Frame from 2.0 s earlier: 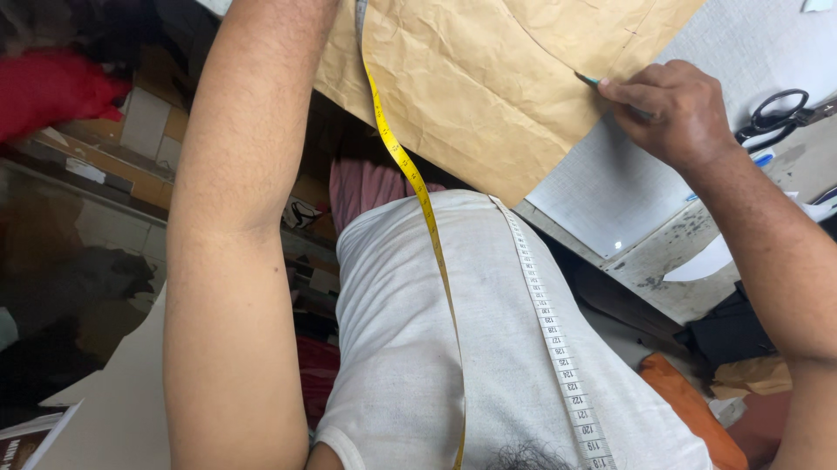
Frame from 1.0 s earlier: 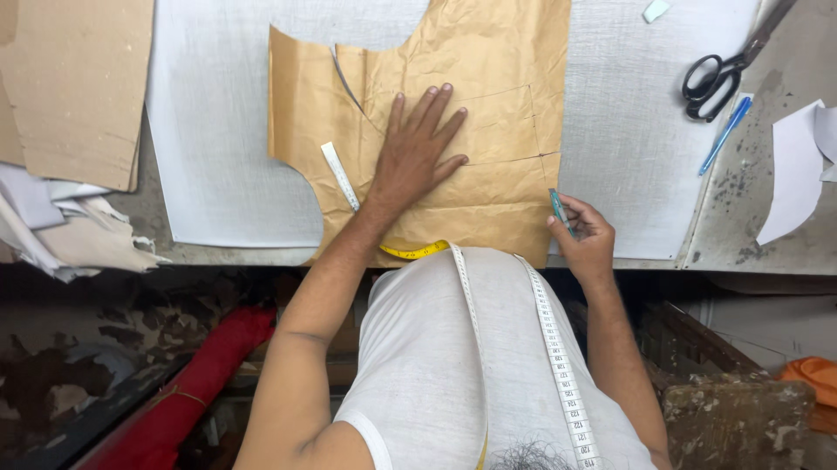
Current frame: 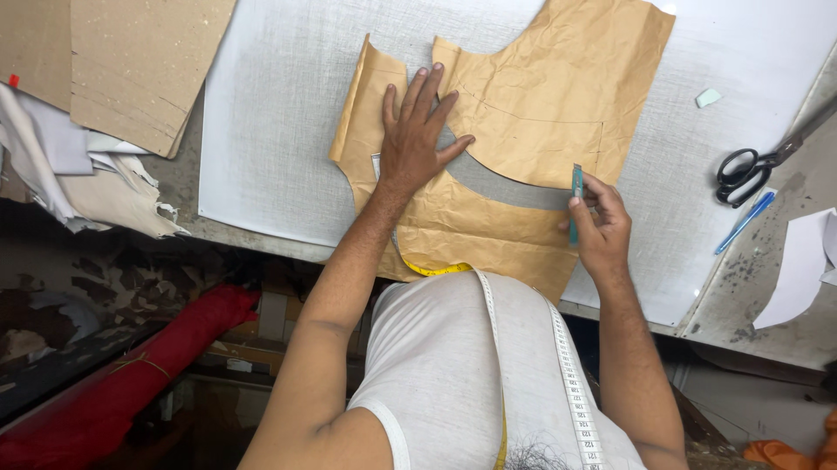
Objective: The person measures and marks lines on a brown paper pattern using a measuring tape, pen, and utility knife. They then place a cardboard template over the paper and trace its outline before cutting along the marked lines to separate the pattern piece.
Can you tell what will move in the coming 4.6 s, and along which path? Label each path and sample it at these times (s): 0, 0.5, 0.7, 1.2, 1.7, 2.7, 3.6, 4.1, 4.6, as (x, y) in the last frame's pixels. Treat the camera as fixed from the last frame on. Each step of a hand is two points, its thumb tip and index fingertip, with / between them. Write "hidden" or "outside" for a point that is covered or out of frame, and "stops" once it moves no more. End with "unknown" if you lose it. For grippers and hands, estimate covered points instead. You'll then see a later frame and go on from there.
teal utility knife: (575, 204) (624, 184) (620, 188) (632, 199) (653, 225) stops
blue pen: (744, 222) (744, 222) (744, 222) (744, 222) (744, 216) (726, 265) (567, 241) (564, 243) (631, 248)
yellow and white measuring tape: (467, 268) (467, 268) (467, 268) (467, 268) (467, 268) (462, 266) (548, 296) (551, 297) (566, 292)
left hand: (472, 141)/(452, 96) (467, 140)/(452, 104) (464, 137)/(450, 102) (475, 140)/(471, 111) (436, 156)/(437, 131) (411, 190)/(409, 181) (566, 192)/(583, 172) (560, 198)/(584, 173) (562, 219)/(576, 186)
right hand: (573, 199)/(576, 174) (617, 190)/(624, 172) (615, 196)/(621, 179) (627, 202)/(641, 182) (717, 247)/(729, 235) (718, 233)/(726, 238) (555, 225)/(565, 217) (547, 228)/(560, 219) (622, 223)/(611, 207)

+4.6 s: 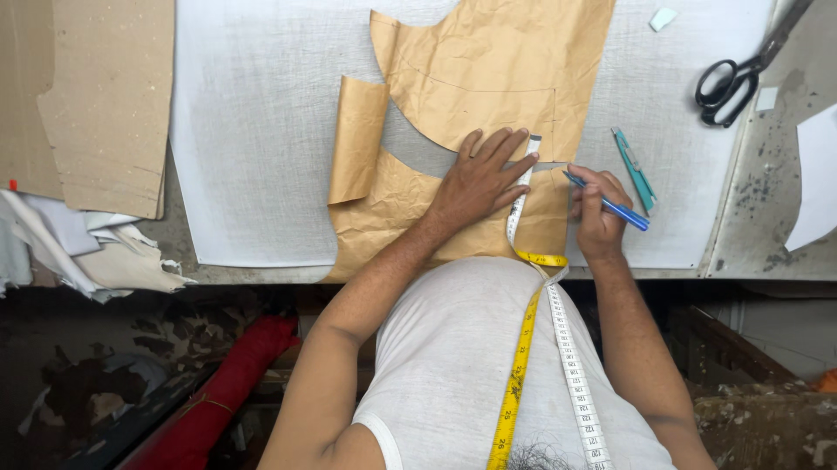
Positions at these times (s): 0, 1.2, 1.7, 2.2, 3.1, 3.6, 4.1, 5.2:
blue pen: (607, 201) (522, 142) (472, 120) (407, 126) (404, 98) (404, 97) (407, 73) (412, 40)
wide brown paper pattern piece: (497, 68) (476, 39) (427, 54) stops
yellow and white measuring tape: (543, 264) (520, 254) stops
left hand: (526, 191)/(531, 154) (450, 101)/(415, 67) (394, 135)/(397, 104) (419, 161)/(389, 139) (423, 160)/(400, 146) (426, 160)/(388, 125) (428, 159)/(389, 126) (432, 162)/(395, 127)
right hand: (586, 179)/(572, 165) (520, 135)/(515, 121) (478, 118)/(471, 108) (430, 124)/(422, 121) (423, 94)/(418, 88) (426, 96)/(419, 92) (421, 67)/(416, 64) (422, 41)/(418, 35)

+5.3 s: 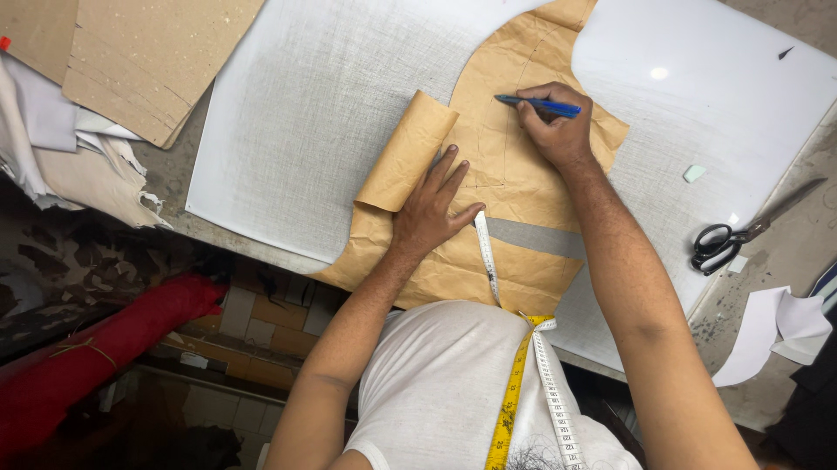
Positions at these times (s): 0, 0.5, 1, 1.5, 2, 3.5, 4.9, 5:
blue pen: (539, 104) (545, 94) (552, 89) (535, 122) (557, 123) (538, 125) stops
wide brown paper pattern piece: (531, 128) (531, 128) (531, 128) (531, 128) (570, 109) (559, 159) stops
left hand: (481, 209)/(465, 165) (482, 209)/(464, 165) (480, 209)/(464, 166) (481, 198)/(461, 155) (536, 227)/(533, 201) (486, 158)/(466, 114) stops
right hand: (523, 104)/(522, 98) (531, 90)/(532, 82) (535, 86)/(536, 76) (515, 128)/(517, 100) (529, 147)/(531, 107) (515, 128)/(510, 115) (515, 135)/(515, 131) (516, 135)/(514, 132)

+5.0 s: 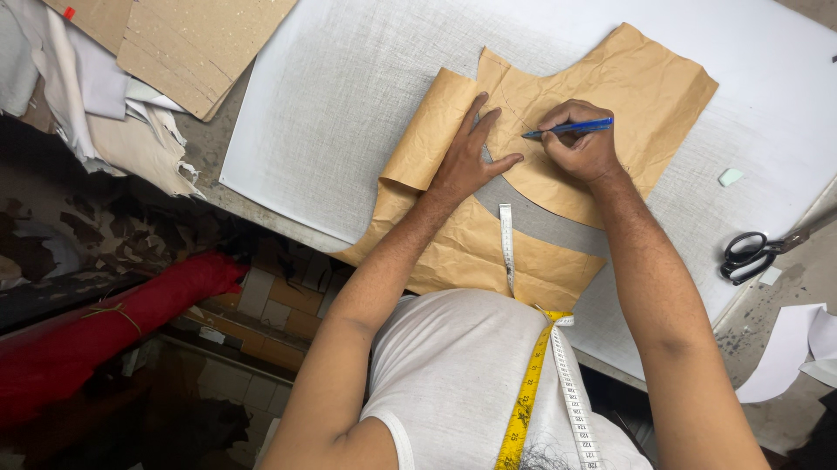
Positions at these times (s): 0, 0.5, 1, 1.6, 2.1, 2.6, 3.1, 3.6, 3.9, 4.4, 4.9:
blue pen: (569, 128) (553, 112) (577, 144) (615, 159) (625, 141) (650, 146) (627, 144) (578, 136) (588, 122) (597, 130) (599, 143)
wide brown paper pattern piece: (596, 125) (596, 125) (596, 125) (596, 125) (596, 125) (596, 125) (596, 125) (791, 134) (734, 126) (696, 117) (670, 115)
cardboard template with red tab and drawn curves: (102, 16) (102, 16) outside outside outside (445, 132) (442, 181) (447, 191) (439, 194) stops
speckled cardboard template with hole: (199, 50) (199, 50) (199, 50) outside outside (511, 21) (586, 84) stops
left hand: (519, 162)/(497, 113) (395, 91)/(382, 48) outside outside outside outside (414, 77)/(396, 78) (458, 129)/(434, 97) (559, 115)/(530, 75) (506, 108)/(496, 107) (497, 92)/(491, 70)
right hand: (549, 135)/(547, 131) (535, 108)/(521, 97) (551, 151)/(564, 117) (598, 175)/(597, 138) (598, 157)/(612, 118) (636, 142)/(637, 125) (602, 158)/(614, 125) (560, 152)/(548, 134) (553, 155)/(568, 111) (559, 156)/(572, 123) (544, 185)/(576, 136)

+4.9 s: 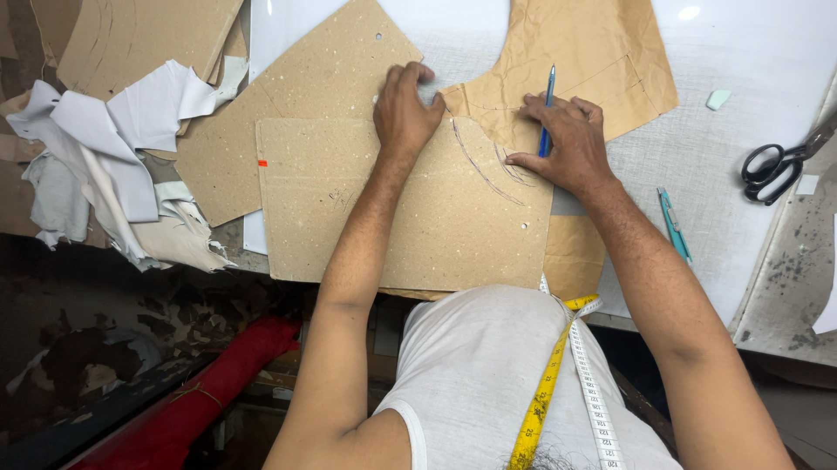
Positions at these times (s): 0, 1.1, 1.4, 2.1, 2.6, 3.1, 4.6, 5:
blue pen: (547, 112) (560, 90) (562, 95) (641, 75) (792, 271) (734, 274) (561, 169) (560, 47)
wide brown paper pattern piece: (573, 70) (596, 52) (600, 47) (600, 47) (600, 47) (567, 38) (523, 34) (536, 21)
speckled cardboard template with hole: (307, 91) (307, 91) (289, 103) (404, 85) (644, 242) (627, 226) (578, 219) (578, 219)
left hand: (438, 95)/(424, 77) (420, 129)/(386, 126) (328, 102)/(262, 44) (293, 8)/outside (509, 61)/(488, 15) (471, 21)/(463, 4) (410, 67)/(390, 53) (442, 30)/(439, 14)
right hand: (506, 168)/(524, 113) (518, 125)/(547, 73) (514, 139)/(547, 74) (620, 60)/(615, 47) (728, 272)/(761, 262) (686, 270)/(711, 259) (531, 186)/(532, 161) (531, 43)/(525, 35)

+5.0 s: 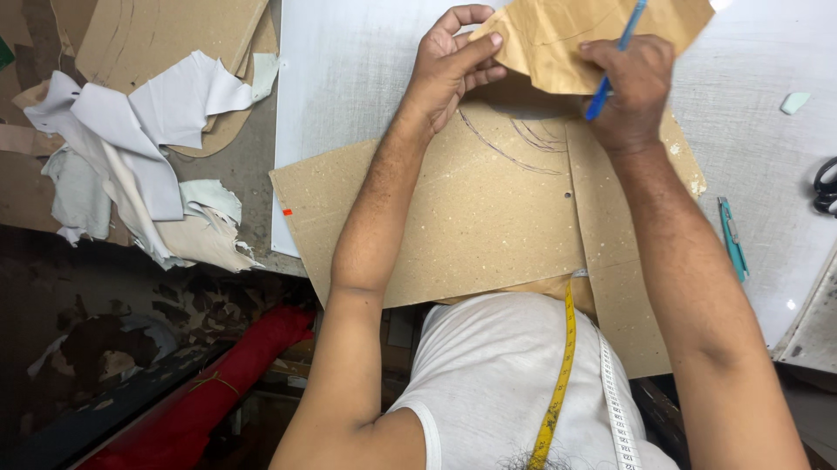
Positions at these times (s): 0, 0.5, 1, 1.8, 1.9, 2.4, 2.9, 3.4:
blue pen: (616, 59) (579, 159) (578, 138) (584, 128) (581, 125) (545, 109) (561, 98) (569, 93)
wide brown paper pattern piece: (595, 33) (604, 86) (599, 80) (582, 92) (582, 90) (582, 86) (582, 99) (582, 96)
left hand: (495, 40)/(493, 22) (476, 120)/(460, 87) (471, 111)/(466, 97) (470, 122)/(478, 104) (477, 124)/(474, 105) (489, 139)/(472, 106) (487, 132)/(480, 118) (481, 138)/(478, 122)
right hand: (586, 53)/(580, 45) (568, 155)/(564, 159) (564, 139)/(559, 144) (587, 146)/(573, 135) (584, 149)/(563, 130) (528, 107)/(527, 106) (552, 88)/(543, 95) (563, 83)/(554, 91)

